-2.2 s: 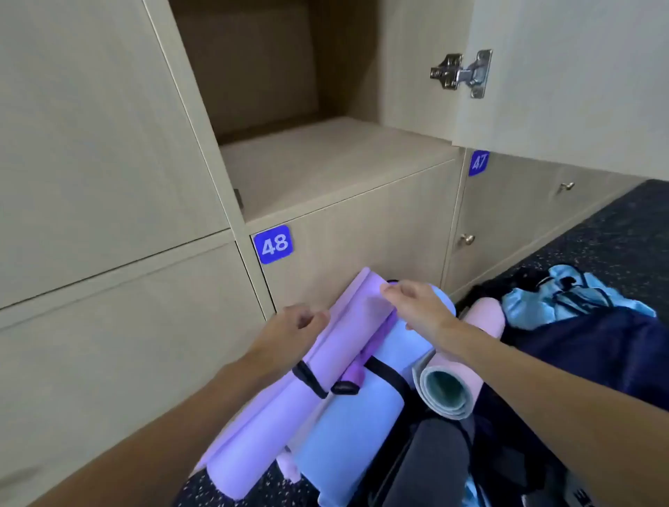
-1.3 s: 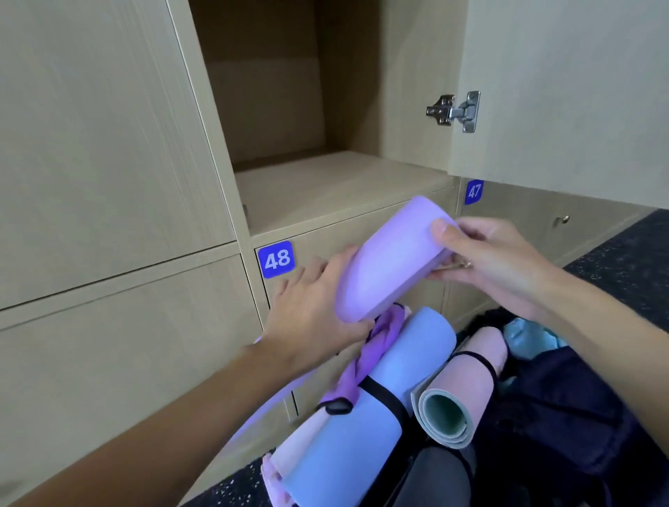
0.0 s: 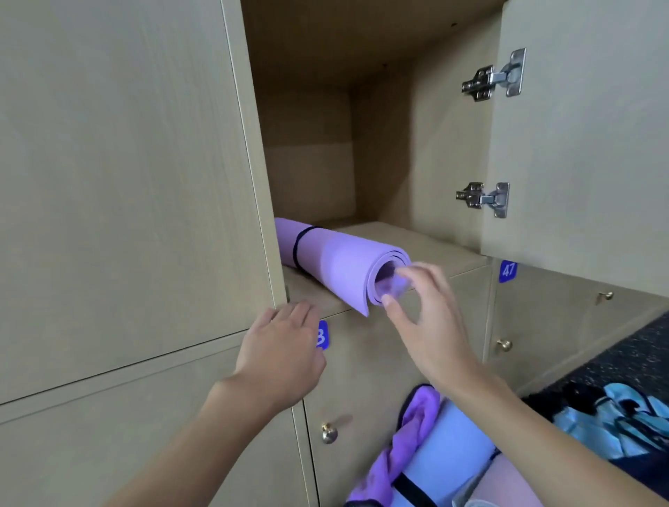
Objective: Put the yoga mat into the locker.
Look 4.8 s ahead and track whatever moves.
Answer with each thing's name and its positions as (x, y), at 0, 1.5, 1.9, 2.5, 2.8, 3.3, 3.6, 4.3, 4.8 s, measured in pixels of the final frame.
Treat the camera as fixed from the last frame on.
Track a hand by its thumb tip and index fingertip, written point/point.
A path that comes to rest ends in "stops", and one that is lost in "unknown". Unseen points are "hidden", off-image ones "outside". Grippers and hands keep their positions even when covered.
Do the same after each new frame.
purple rolled yoga mat: (319, 253) (278, 243) stops
pink and teal rolled yoga mat: (507, 486) (507, 486) (531, 490) (559, 412) (540, 348) (611, 191) (577, 117) (359, 234) (317, 233)
left hand: (314, 348)/(309, 332) (418, 449)/(417, 421) (426, 501)/(428, 462) (548, 460)/(498, 344) (556, 391)/(523, 289) (619, 261)/(599, 118) (591, 201)/(539, 46) (349, 310)/(345, 291) (347, 303)/(350, 288)
right hand: (384, 298)/(391, 273) (444, 490)/(461, 455) (509, 504)/(506, 482) (568, 351)/(568, 352) (592, 279)/(578, 277) outside outside (381, 273)/(410, 223) (349, 243)/(338, 225)

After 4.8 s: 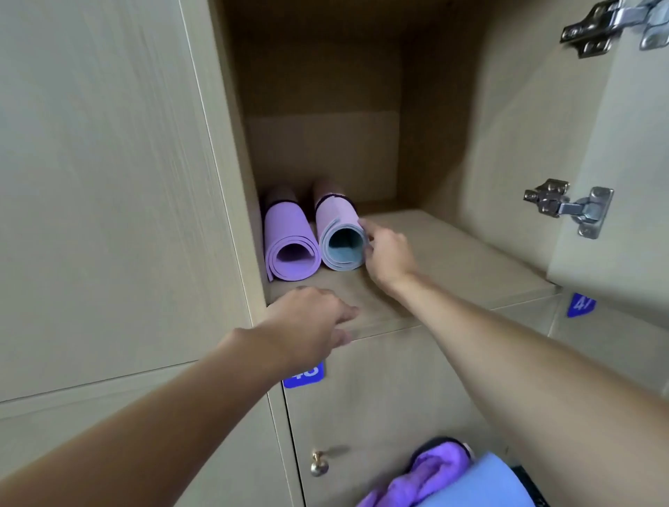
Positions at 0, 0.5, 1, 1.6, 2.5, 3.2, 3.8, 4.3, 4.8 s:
blue rolled yoga mat: (483, 487) (483, 487) (483, 487) outside (468, 445) (549, 258) (623, 86) (448, 226) (415, 232)
purple and grey towel: (423, 473) (423, 473) (423, 473) (423, 473) (412, 362) (476, 455) stops
left hand: (350, 330)/(360, 306) (349, 326)/(353, 308) (359, 354)/(378, 336) outside/(430, 502) (539, 434)/(470, 306) (624, 298)/(584, 162) (599, 157)/(573, 50) (409, 239)/(394, 179) (375, 283)/(360, 226)
right hand: (370, 245)/(359, 221) (371, 251)/(359, 230) (415, 362)/(394, 346) outside/(526, 469) (588, 342)/(593, 326) outside outside (510, 277)/(506, 266) (435, 282)/(479, 224)

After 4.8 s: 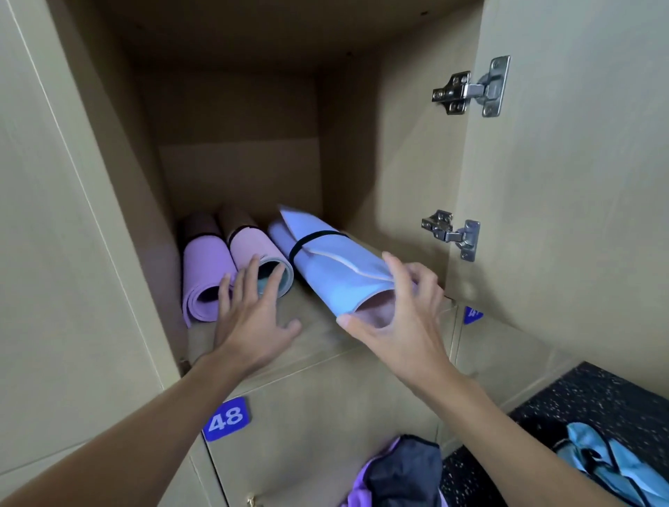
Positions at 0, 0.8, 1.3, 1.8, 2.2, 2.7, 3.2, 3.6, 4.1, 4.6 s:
blue rolled yoga mat: (332, 263) (297, 235) (310, 243) stops
dark grey rolled yoga mat: outside outside outside outside outside outside outside outside (599, 226) (545, 234)
left hand: (298, 316)/(280, 262) (302, 312)/(273, 254) (297, 315)/(279, 268) (400, 497)/(396, 501) outside outside outside outside/(385, 452) (446, 300)/(465, 221) (435, 304)/(440, 247)
right hand: (343, 319)/(380, 260) (288, 268)/(314, 234) (305, 292)/(332, 248) (428, 470)/(419, 475) outside outside outside/(472, 474) (541, 383)/(560, 364) outside (626, 268)/outside

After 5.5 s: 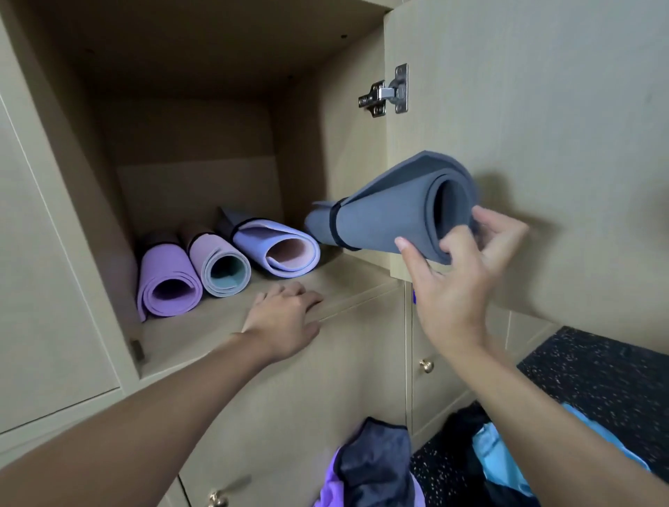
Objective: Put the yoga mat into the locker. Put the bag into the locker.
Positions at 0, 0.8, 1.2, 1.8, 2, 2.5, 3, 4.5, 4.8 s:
dark grey rolled yoga mat: (382, 214) (348, 248) (320, 244) (308, 238) (320, 245) stops
left hand: (320, 317)/(323, 290) (310, 323)/(316, 299) (313, 324)/(319, 302) (315, 320)/(320, 297) (312, 320)/(320, 300) (303, 441)/(315, 437) outside outside outside
right hand: (408, 239)/(438, 257) (377, 282)/(389, 281) (336, 273)/(335, 241) (317, 258)/(321, 235) (314, 277)/(318, 261) (379, 435)/(371, 423) outside outside outside

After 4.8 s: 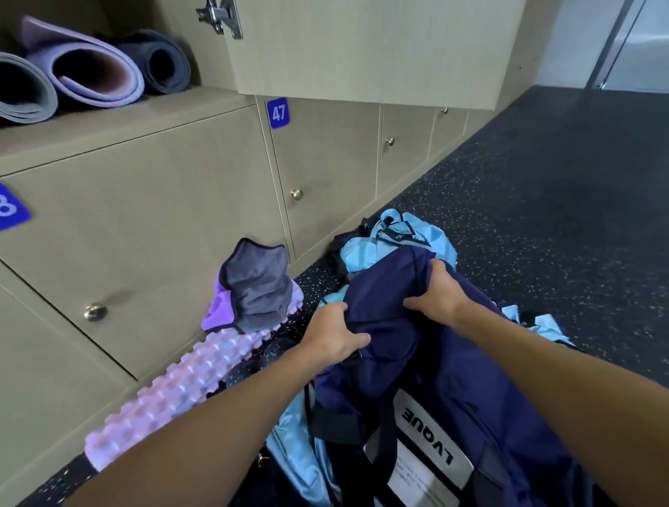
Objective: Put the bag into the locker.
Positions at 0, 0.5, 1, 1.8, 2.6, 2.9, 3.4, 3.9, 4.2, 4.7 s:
navy duffel bag: (434, 387) (376, 334) (282, 313) (150, 173) (104, 9) (123, 30) outside outside (76, 26) (94, 41)
left hand: (369, 339)/(358, 325) (283, 200)/(288, 193) (188, 133)/(173, 124) outside outside outside outside outside outside outside
right hand: (404, 301)/(424, 271) (377, 222)/(386, 210) (262, 254)/(270, 247) (150, 61)/(146, 52) outside outside outside outside outside outside

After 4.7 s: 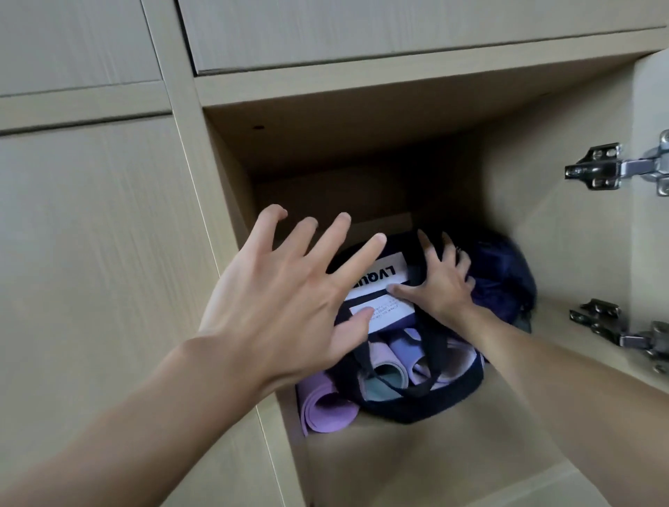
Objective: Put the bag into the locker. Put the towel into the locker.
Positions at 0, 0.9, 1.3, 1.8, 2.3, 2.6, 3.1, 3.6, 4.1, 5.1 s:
navy duffel bag: (418, 293) (406, 299) (385, 285) stops
left hand: (361, 301)/(354, 234) (361, 304)/(334, 247) (411, 435)/(377, 400) outside outside outside outside outside outside outside/(501, 467)
right hand: (388, 287)/(422, 231) (368, 346)/(365, 298) (434, 394)/(431, 385) outside outside outside outside outside outside outside

